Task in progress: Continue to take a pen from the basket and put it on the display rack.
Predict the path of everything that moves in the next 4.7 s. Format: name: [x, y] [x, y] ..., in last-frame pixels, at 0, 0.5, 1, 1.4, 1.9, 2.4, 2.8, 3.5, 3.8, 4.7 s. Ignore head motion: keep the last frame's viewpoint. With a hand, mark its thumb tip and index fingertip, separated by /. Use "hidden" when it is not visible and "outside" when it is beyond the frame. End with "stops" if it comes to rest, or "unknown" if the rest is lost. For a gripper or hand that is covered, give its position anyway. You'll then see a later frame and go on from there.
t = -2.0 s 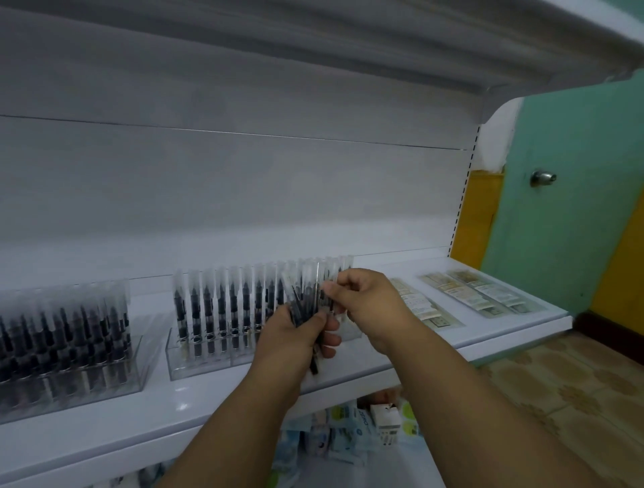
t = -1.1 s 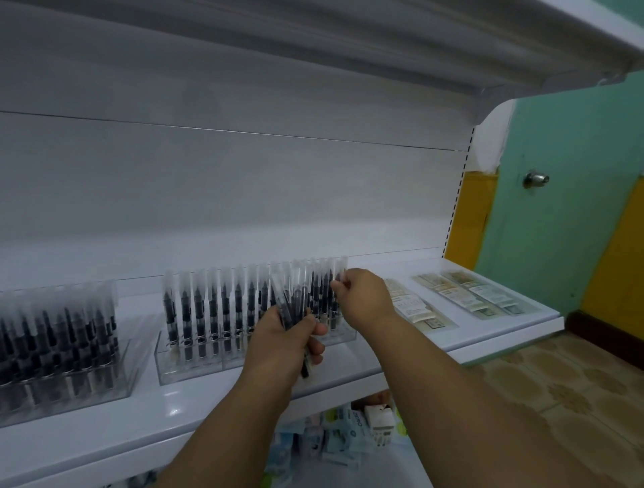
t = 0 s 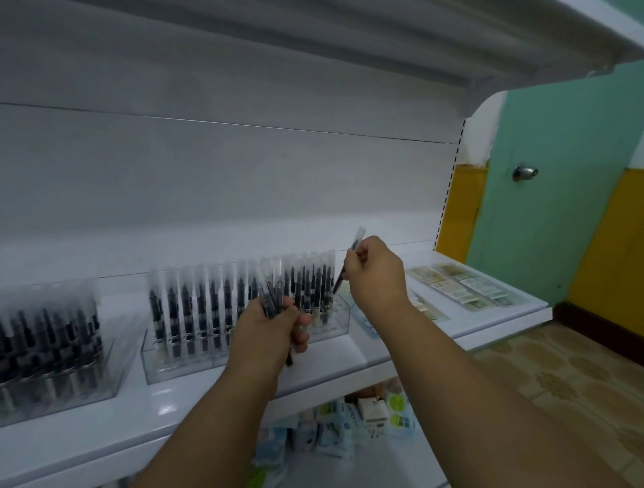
bunch of black pens: [275, 308] [282, 310] [248, 320] [106, 369] [71, 384] [95, 374] [98, 373] [106, 368] [117, 363] [126, 365]
black pen with clear cap: [346, 268] [334, 290] hidden hidden hidden hidden hidden hidden hidden hidden
black pen with clear cap: hidden hidden [261, 309] [178, 306] [145, 324] hidden hidden hidden hidden hidden
black pen with clear cap: hidden hidden hidden hidden hidden [109, 359] [166, 301] [170, 323] [165, 323] hidden
left hand: [292, 307]/[294, 302] [299, 311]/[303, 304] [273, 321]/[281, 316] [136, 359]/[145, 356] [102, 375]/[106, 372] [129, 378]/[134, 366] [127, 366]/[137, 353] [133, 366]/[142, 353] [144, 363]/[153, 346] [145, 348]/[164, 346]
right hand: [352, 249]/[355, 258] [336, 273]/[345, 284] [255, 290]/[269, 309] [191, 260]/[195, 285] [146, 297]/[164, 319] [96, 327]/[112, 354] [178, 246]/[182, 267] [165, 293]/[175, 316] [153, 290]/[177, 311] [203, 260]/[205, 270]

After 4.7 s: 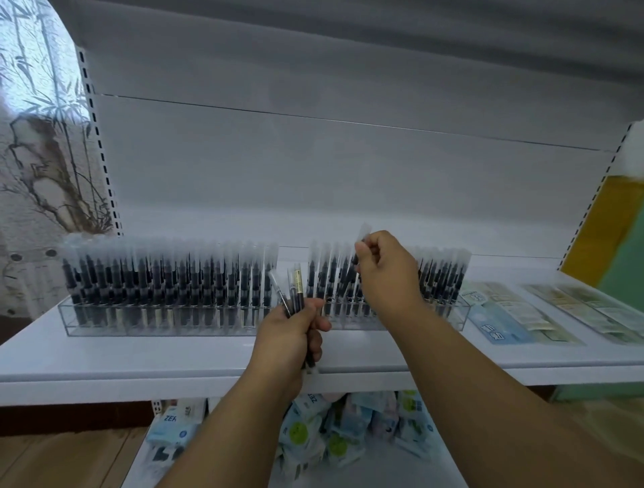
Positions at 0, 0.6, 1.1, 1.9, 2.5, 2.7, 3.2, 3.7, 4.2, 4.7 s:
bunch of black pens: [296, 312] [297, 312] [304, 316] [291, 306] [289, 308] [289, 308] [290, 310] [305, 312] [309, 317] [308, 310]
black pen with clear cap: [353, 265] [340, 291] hidden hidden hidden hidden hidden hidden hidden hidden
black pen with clear cap: hidden hidden [356, 272] [361, 270] [351, 260] [350, 278] [345, 283] hidden hidden hidden
black pen with clear cap: hidden hidden hidden hidden hidden hidden hidden [316, 302] [365, 270] [363, 267]
left hand: [310, 302]/[322, 304] [311, 303]/[322, 304] [322, 303]/[333, 309] [300, 291]/[321, 301] [300, 297]/[315, 305] [303, 297]/[318, 305] [302, 301]/[317, 309] [311, 289]/[336, 316] [316, 298]/[340, 313] [316, 295]/[338, 311]
right hand: [361, 240]/[360, 249] [336, 259]/[345, 274] [371, 230]/[362, 248] [356, 266]/[359, 274] [345, 263]/[355, 266] [338, 283]/[353, 286] [344, 275]/[353, 290] [317, 276]/[314, 292] [383, 225]/[380, 244] [369, 231]/[371, 246]

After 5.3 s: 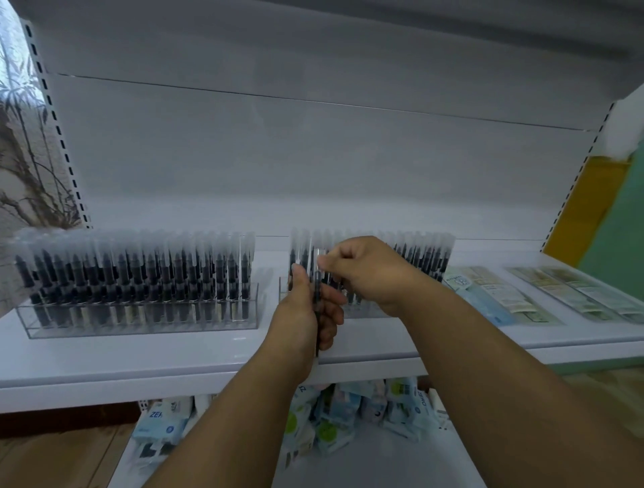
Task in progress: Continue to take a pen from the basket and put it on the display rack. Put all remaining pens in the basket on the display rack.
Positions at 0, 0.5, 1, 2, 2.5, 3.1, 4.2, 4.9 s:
black pen with clear cap: [317, 297] [349, 254] [349, 273] hidden hidden hidden hidden hidden
left hand: [294, 263]/[342, 304] [304, 264]/[338, 289] [294, 268]/[333, 289] outside outside outside outside outside
right hand: [315, 254]/[325, 274] [367, 217]/[365, 228] [349, 251]/[359, 265] outside outside outside outside outside

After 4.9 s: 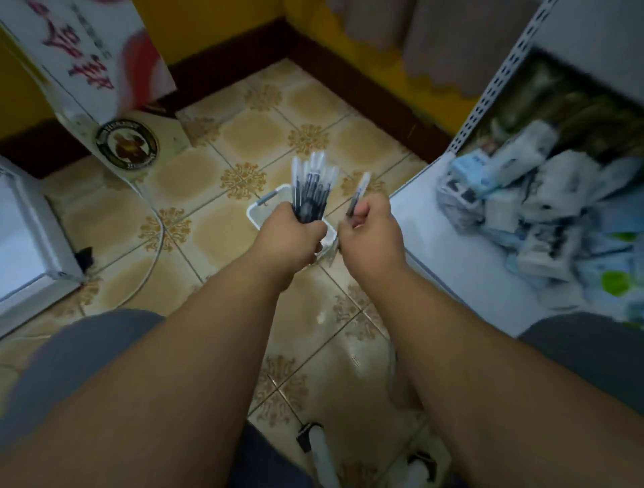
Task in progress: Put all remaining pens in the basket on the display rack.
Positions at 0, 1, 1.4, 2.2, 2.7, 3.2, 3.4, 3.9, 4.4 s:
bunch of black pens: [309, 201] outside hidden hidden hidden hidden hidden hidden hidden

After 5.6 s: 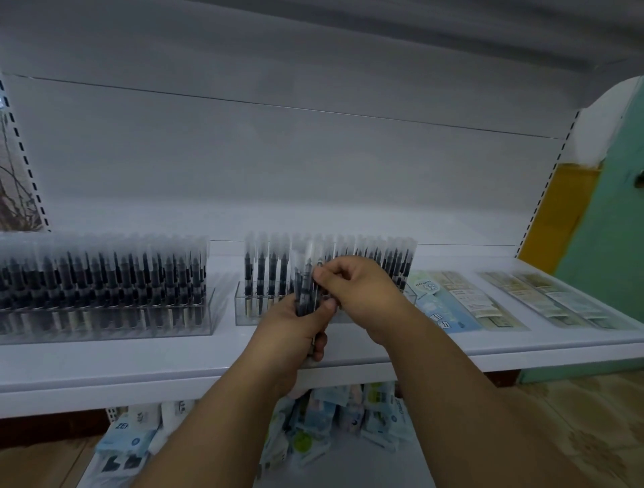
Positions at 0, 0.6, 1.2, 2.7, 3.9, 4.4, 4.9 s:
bunch of black pens: [304, 299] [295, 299] [298, 297] [303, 299] [320, 294] [312, 293] [324, 295]
black pen with clear cap: [318, 289] [366, 252] [354, 282] hidden hidden hidden hidden
black pen with clear cap: hidden hidden hidden hidden [383, 254] [369, 268] [368, 278]
left hand: [333, 300]/[325, 308] [316, 293]/[316, 309] [317, 286]/[318, 309] [305, 273]/[324, 309] [329, 270]/[336, 296] [323, 274]/[329, 306] [329, 288]/[340, 304]
right hand: [314, 267]/[317, 284] [371, 235]/[368, 245] [347, 276]/[358, 291] [377, 234]/[381, 242] [408, 212]/[400, 228] [372, 241]/[374, 254] [363, 254]/[382, 271]

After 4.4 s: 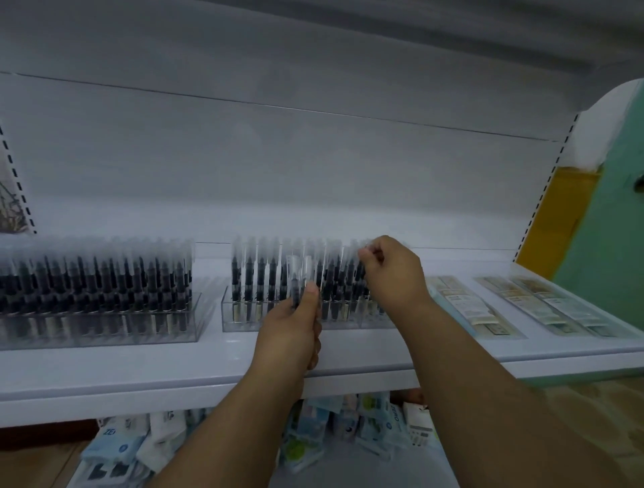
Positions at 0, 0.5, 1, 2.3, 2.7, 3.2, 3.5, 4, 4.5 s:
bunch of black pens: [301, 300] [314, 302] [323, 303] [334, 301] [347, 301] [331, 297] [327, 298] [333, 299] [355, 301]
black pen with clear cap: hidden hidden hidden hidden [358, 296] [407, 251] [390, 271] [387, 284] hidden
left hand: [312, 280]/[319, 314] [318, 295]/[329, 312] [333, 289]/[345, 306] [345, 293]/[356, 309] [360, 294]/[371, 313] [343, 294]/[359, 305] [341, 295]/[354, 308] [346, 297]/[360, 308] [372, 306]/[390, 317]
right hand: [364, 246]/[366, 259] [356, 259]/[375, 277] [378, 240]/[374, 260] [358, 256]/[362, 284] [357, 273]/[358, 286] [429, 228]/[424, 233] [399, 245]/[399, 256] [391, 261]/[399, 281] [386, 254]/[387, 267]

